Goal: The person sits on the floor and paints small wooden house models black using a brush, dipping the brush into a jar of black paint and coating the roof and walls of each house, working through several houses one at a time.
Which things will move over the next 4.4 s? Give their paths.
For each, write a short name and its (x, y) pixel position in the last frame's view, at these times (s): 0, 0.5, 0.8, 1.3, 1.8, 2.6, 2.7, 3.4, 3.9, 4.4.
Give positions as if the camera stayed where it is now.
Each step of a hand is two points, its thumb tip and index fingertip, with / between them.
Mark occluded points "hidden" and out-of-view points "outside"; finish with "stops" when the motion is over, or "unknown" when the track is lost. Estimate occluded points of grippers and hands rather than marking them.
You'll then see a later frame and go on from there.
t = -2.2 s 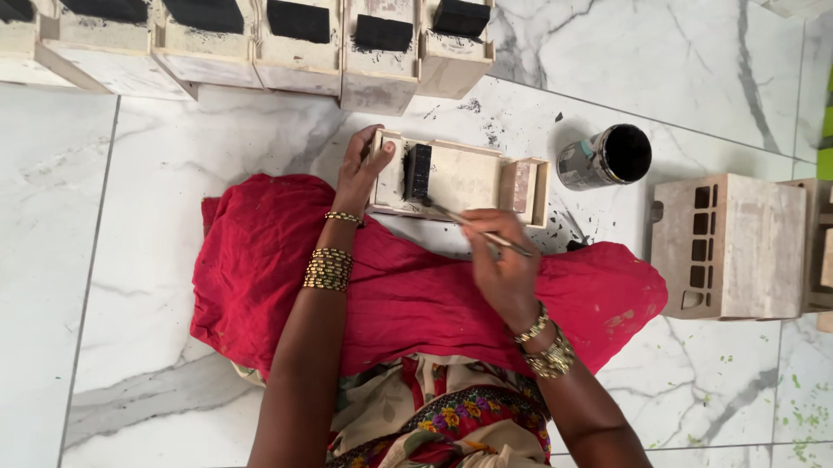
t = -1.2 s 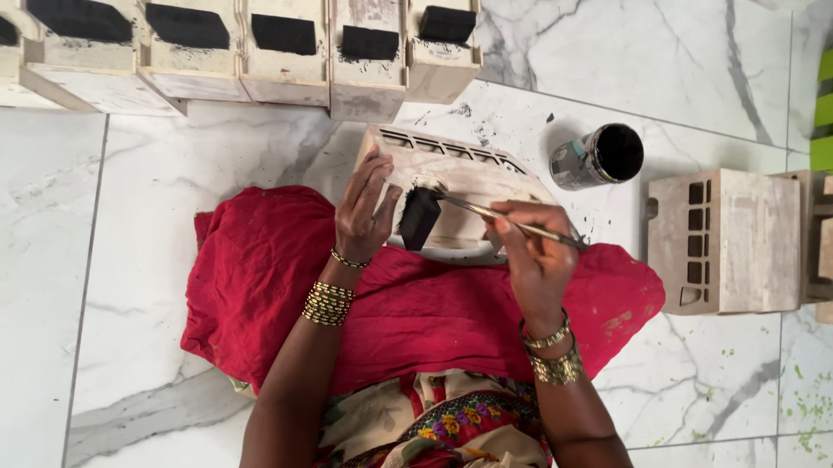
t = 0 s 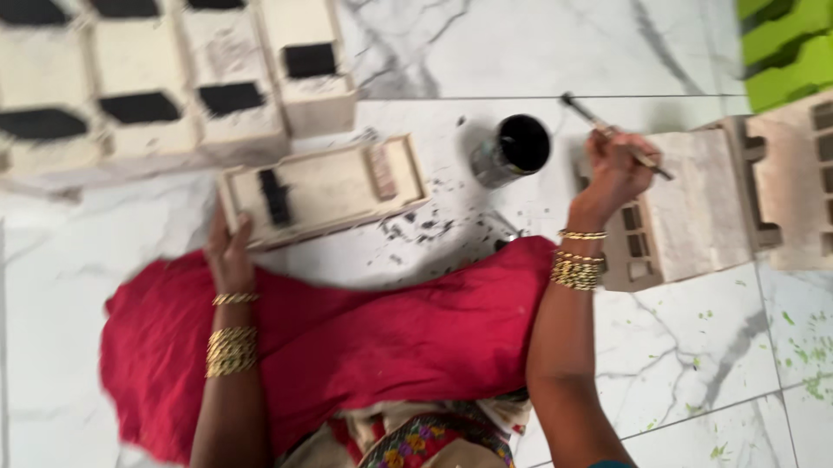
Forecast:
wooden bus-shaped model: (325, 192) (306, 212) (314, 218) (316, 198) (318, 191) (330, 193) stops
paintbrush: (616, 135) (539, 147) (527, 148) (574, 155) (564, 162) (445, 165) (441, 167) (437, 180) (426, 153) (444, 153)
left hand: (245, 214)/(221, 188) (222, 223)/(208, 194) (229, 235)/(208, 209) (230, 220)/(208, 200) (238, 208)/(209, 181) (245, 203)/(224, 178) stops
right hand: (619, 137)/(628, 143) (533, 147)/(543, 146) (519, 147)/(528, 147) (578, 153)/(586, 153) (583, 156)/(581, 155) (442, 162)/(449, 158) (431, 163)/(438, 159) (425, 174)/(432, 174) (423, 152)/(430, 150) (436, 148)/(443, 146)

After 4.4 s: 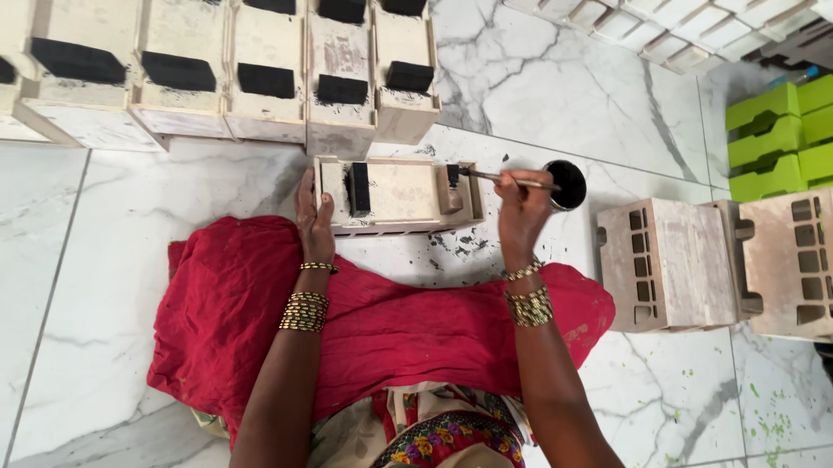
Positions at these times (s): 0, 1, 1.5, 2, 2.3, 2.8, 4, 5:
paintbrush: (510, 179) (504, 192) (514, 183) (508, 185) (492, 187) (516, 199) (518, 207) (511, 186)
right hand: (505, 174)/(511, 174) (504, 188)/(510, 187) (512, 179)/(518, 180) (506, 181)/(512, 183) (484, 182)/(493, 183) (512, 193)/(519, 194) (515, 203)/(524, 204) (508, 179)/(516, 180)

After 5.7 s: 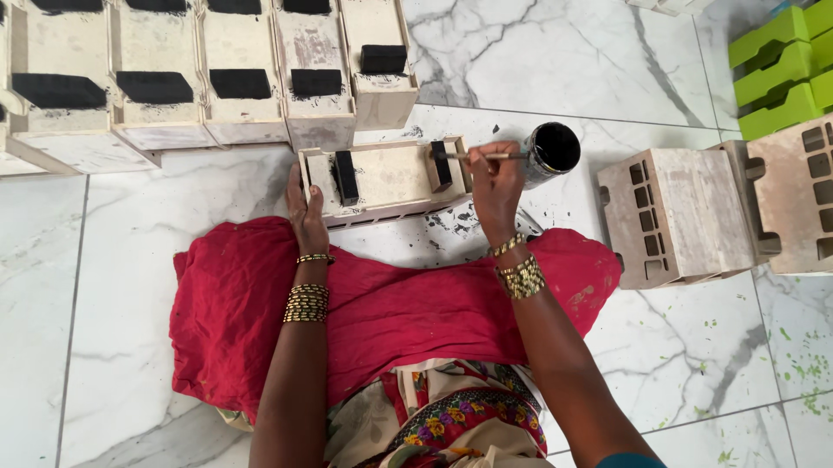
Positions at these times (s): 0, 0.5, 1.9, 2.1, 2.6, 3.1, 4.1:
wooden bus-shaped model: (385, 181) (387, 181) (384, 181) (384, 180) (374, 185) (369, 182) (360, 147)
paintbrush: (482, 156) (492, 175) (528, 173) (541, 141) (528, 150) (529, 153) (492, 172)
left hand: (314, 180)/(295, 159) (314, 179)/(296, 158) (309, 177)/(294, 165) (302, 179)/(296, 166) (293, 181)/(289, 169) (295, 168)/(274, 147) (402, 109)/(393, 64)
right hand: (475, 151)/(483, 152) (484, 171)/(491, 172) (540, 171)/(544, 171) (554, 140)/(558, 140) (545, 150)/(542, 148) (547, 153)/(543, 150) (502, 169)/(504, 168)

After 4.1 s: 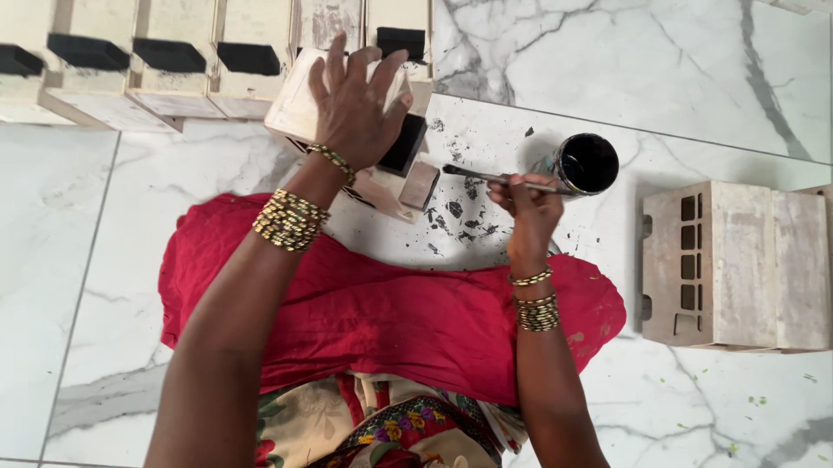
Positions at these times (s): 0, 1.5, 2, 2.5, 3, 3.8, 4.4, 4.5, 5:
wooden bus-shaped model: (358, 137) (373, 137) (372, 137) (378, 136) stops
paintbrush: (508, 181) (495, 175) (497, 177) (485, 199) (490, 185) (474, 194) (484, 171) (480, 178) (462, 209)
left hand: (407, 100)/(401, 49) (450, 112)/(437, 62) (449, 113)/(436, 64) (457, 115)/(444, 66) (461, 118)/(449, 70) (459, 123)/(448, 73) (453, 123)/(444, 71) stops
right hand: (519, 179)/(522, 178) (493, 170)/(502, 171) (497, 172)/(505, 172) (482, 192)/(491, 192) (481, 178)/(489, 180) (459, 188)/(466, 191) (470, 164)/(480, 168) (466, 171)/(474, 176) (454, 204)/(461, 206)

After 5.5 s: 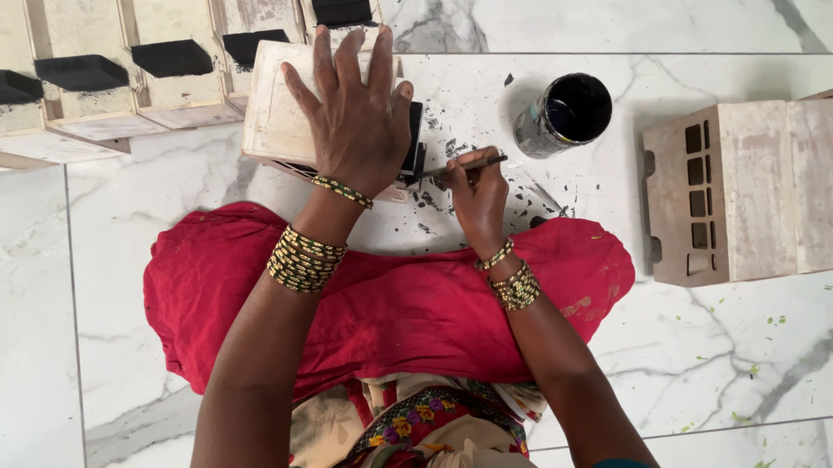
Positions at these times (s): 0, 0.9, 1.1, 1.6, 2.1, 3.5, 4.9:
paintbrush: (456, 169) (471, 145) (474, 146) (466, 137) (450, 167) (467, 165) (481, 140)
left hand: (404, 89)/(383, 30) (419, 93)/(397, 34) (419, 91)/(398, 32) (420, 91)/(399, 31) (419, 93)/(399, 35) (415, 94)/(392, 35) (422, 96)/(402, 35)
right hand: (452, 161)/(463, 164) (462, 139)/(471, 139) (472, 141)/(480, 140) (454, 128)/(462, 132) (437, 164)/(447, 165) (462, 161)/(473, 161) (479, 132)/(488, 135)

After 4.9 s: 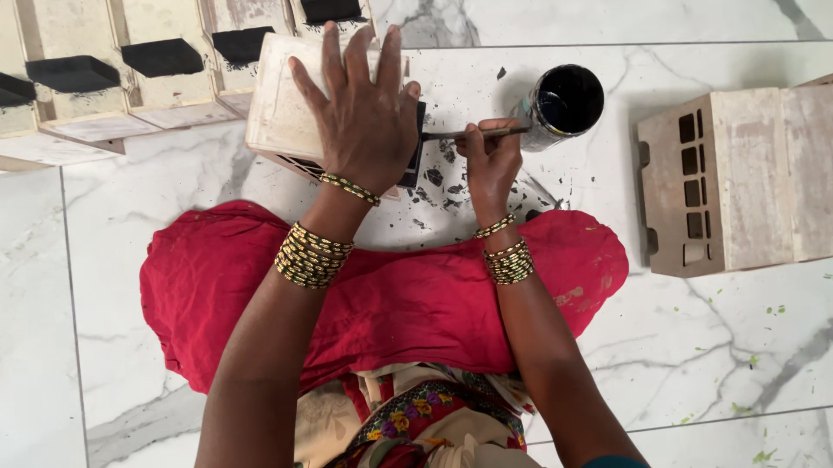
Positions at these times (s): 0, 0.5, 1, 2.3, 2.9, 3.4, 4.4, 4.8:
paintbrush: (475, 133) (449, 152) (423, 178) (462, 161) (422, 182) (422, 180) (437, 160) (458, 170)
left hand: (413, 88)/(391, 27) (408, 91)/(388, 33) (400, 95)/(384, 36) (391, 97)/(372, 39) (391, 103)/(375, 43) (392, 102)/(376, 43) (399, 106)/(385, 45) (400, 102)/(385, 42)
right hand: (473, 125)/(482, 128) (430, 150)/(440, 150) (417, 180)/(416, 181) (451, 157)/(461, 159) (414, 179)/(415, 183) (418, 178)/(419, 180) (425, 160)/(432, 161) (454, 168)/(460, 167)

